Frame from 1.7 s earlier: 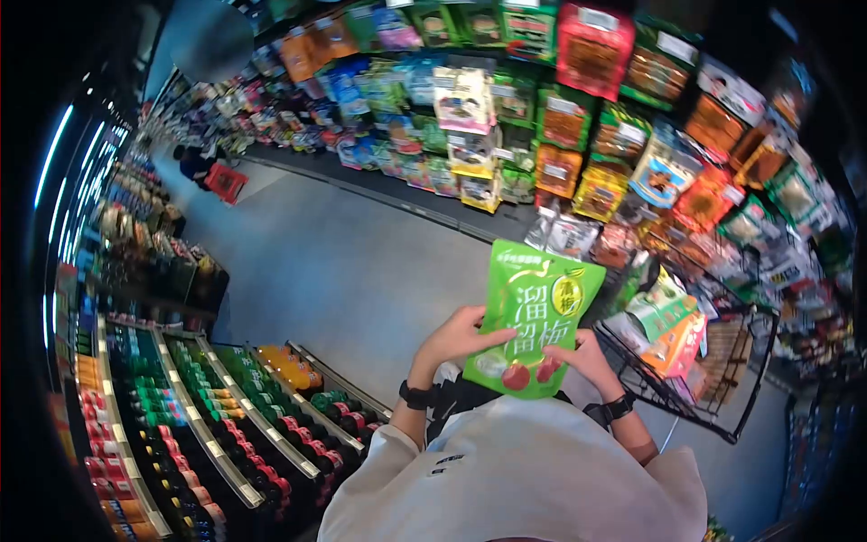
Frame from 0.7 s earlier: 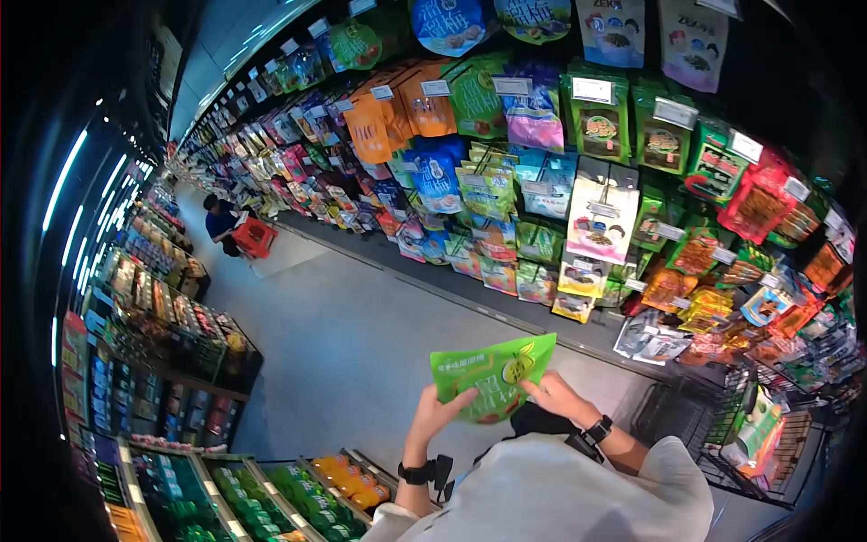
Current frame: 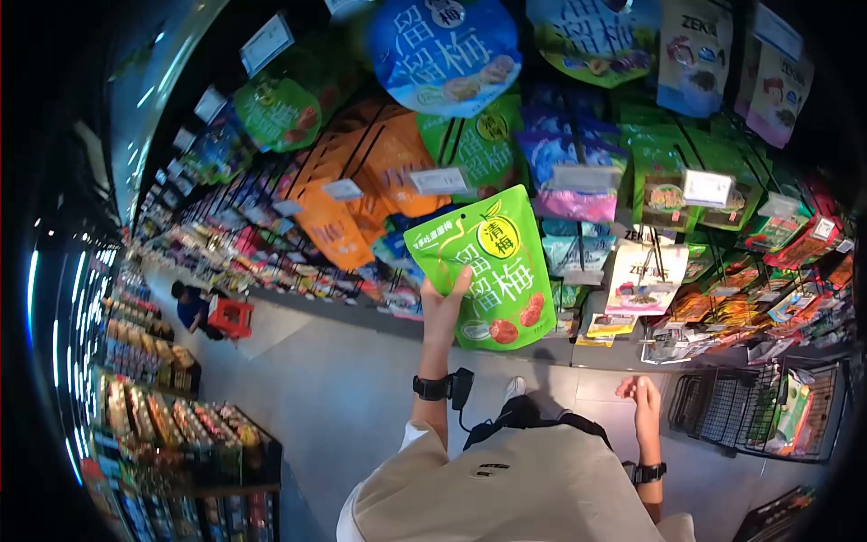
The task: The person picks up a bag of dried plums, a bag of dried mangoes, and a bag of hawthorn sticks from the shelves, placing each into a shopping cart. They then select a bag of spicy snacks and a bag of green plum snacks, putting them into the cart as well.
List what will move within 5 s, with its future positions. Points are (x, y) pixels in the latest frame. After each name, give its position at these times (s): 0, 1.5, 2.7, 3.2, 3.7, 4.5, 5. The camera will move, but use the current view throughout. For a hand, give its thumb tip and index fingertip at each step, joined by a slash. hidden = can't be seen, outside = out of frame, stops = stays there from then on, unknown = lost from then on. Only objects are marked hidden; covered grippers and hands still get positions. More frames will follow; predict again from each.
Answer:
green plum snack bag: (490, 271) (472, 191) (477, 185) stops
green and white pouch: (787, 412) (787, 412) (787, 412) (787, 412) (787, 412) (781, 404) (815, 408)
left hand: (469, 273)/(463, 260) (456, 169)/(462, 170) (581, 287)/(557, 266) (774, 393)/(779, 381) (808, 401)/(806, 399) (805, 394)/(798, 393) (788, 395)/(783, 394)
right hand: (642, 377)/(625, 385) (591, 358)/(576, 365) (669, 530)/(659, 524) outside (780, 501)/(782, 497) (797, 417)/(797, 410) (823, 421)/(830, 409)

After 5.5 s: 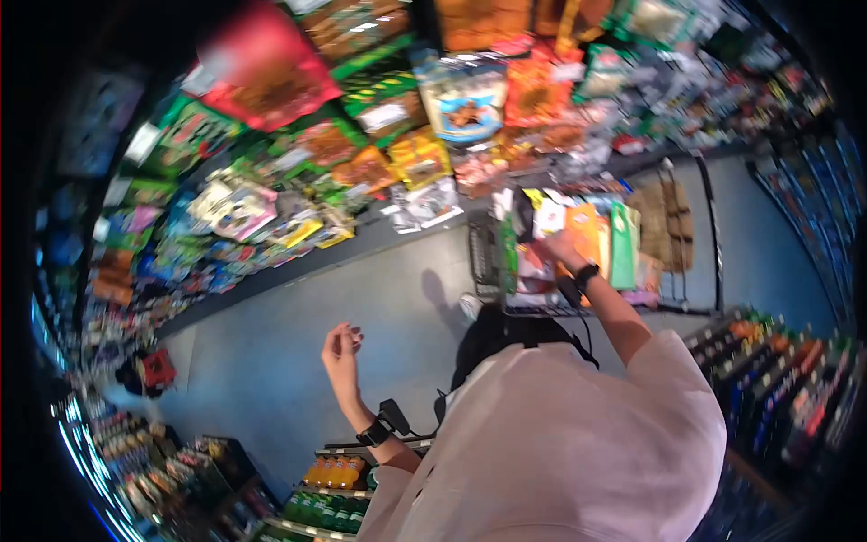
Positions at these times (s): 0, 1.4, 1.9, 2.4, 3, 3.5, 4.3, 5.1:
white hawthorn stick bag: (540, 244) (546, 406) (399, 505) (314, 503) (209, 442) (172, 419) (140, 385) (116, 373)
left hand: (347, 326)/(352, 323) (523, 397)/(515, 395) (387, 500)/(386, 494) (317, 501)/(315, 495) (208, 445)/(209, 440) (168, 424)/(172, 419) (142, 390)/(144, 389) (118, 370)/(116, 369)
right hand: (540, 239)/(545, 246) (566, 377)/(557, 365) (407, 482)/(406, 476) (315, 489)/(314, 486) (207, 424)/(210, 421) (177, 408)/(180, 405) (144, 385)/(141, 375) (121, 375)/(120, 368)

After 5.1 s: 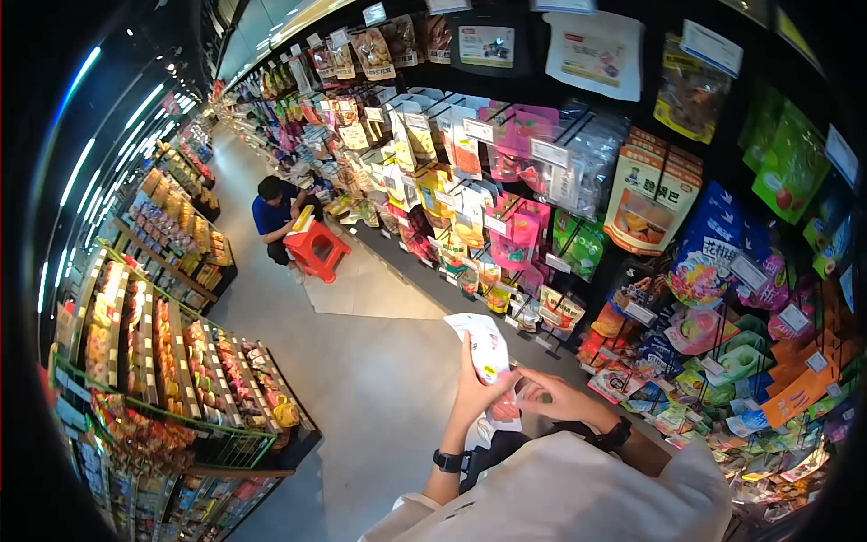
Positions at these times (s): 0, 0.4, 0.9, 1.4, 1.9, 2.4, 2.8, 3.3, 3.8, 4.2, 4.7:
white hawthorn stick bag: (488, 363) (436, 276) (451, 165) (439, 155) (435, 151) (445, 143) (456, 143) (454, 143) hidden hidden hidden
left hand: (515, 375)/(466, 331) (458, 278)/(424, 248) (467, 170)/(437, 144) (454, 168)/(426, 138) (446, 164)/(424, 134) (457, 157)/(438, 127) (468, 161)/(437, 125) (471, 165)/(435, 137) (596, 292)/(599, 276) (727, 438)/(717, 436) outside
right hand: (522, 405)/(514, 370) (524, 332)/(518, 311) (549, 281)/(544, 270) (518, 263)/(516, 256) (497, 263)/(496, 257) (482, 263)/(482, 255) (484, 279)/(485, 272) (502, 335)/(506, 324) (557, 492)/(561, 484) outside/(621, 540) outside

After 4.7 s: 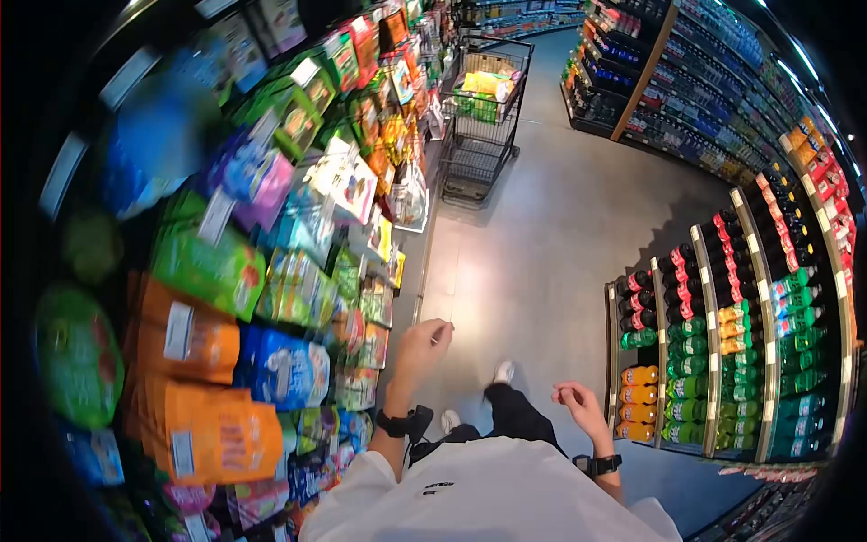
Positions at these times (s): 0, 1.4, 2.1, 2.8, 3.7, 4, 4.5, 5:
round pink plum snack bag: hidden hidden hidden hidden hidden hidden (468, 80) (488, 58)
left hand: (448, 327)/(448, 327) (454, 62)/(454, 64) (459, 64)/(459, 70) (498, 80)/(498, 86) (509, 75)/(509, 82) (518, 77)/(517, 83) (514, 75)/(513, 80) (501, 63)/(498, 67)
right hand: (565, 390)/(556, 390) (528, 72)/(526, 74) (486, 76)/(486, 77) (478, 88)/(465, 84) (475, 93)/(477, 96) (472, 106)/(475, 108) (469, 79)/(470, 80) (492, 45)/(489, 48)

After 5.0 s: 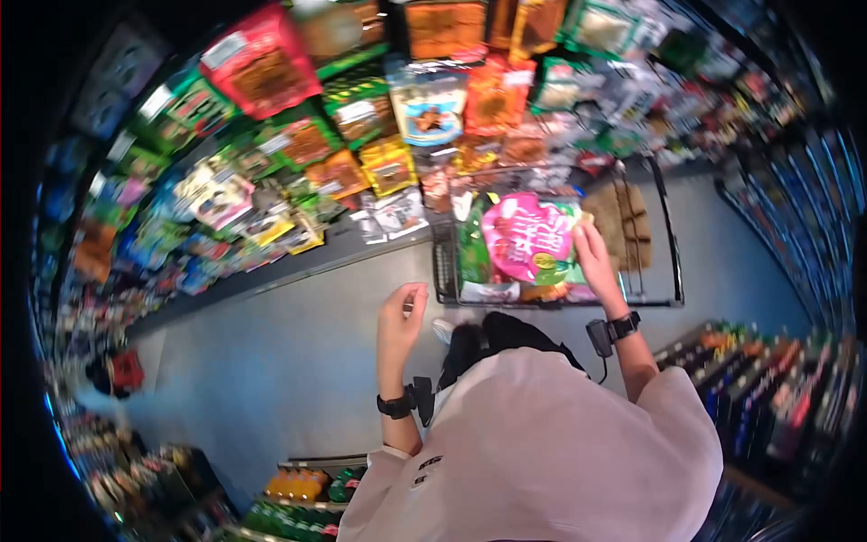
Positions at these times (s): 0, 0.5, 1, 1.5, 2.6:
round pink plum snack bag: (531, 238) (509, 335) (419, 396) (284, 476) (133, 374)
left hand: (427, 293)/(427, 287) (492, 334)/(484, 328) (395, 423)/(377, 392) (285, 506)/(268, 488) (135, 393)/(126, 376)
right hand: (576, 233)/(573, 228) (542, 313)/(535, 289) (446, 375)/(431, 360) (280, 436)/(291, 441) (136, 351)/(138, 356)

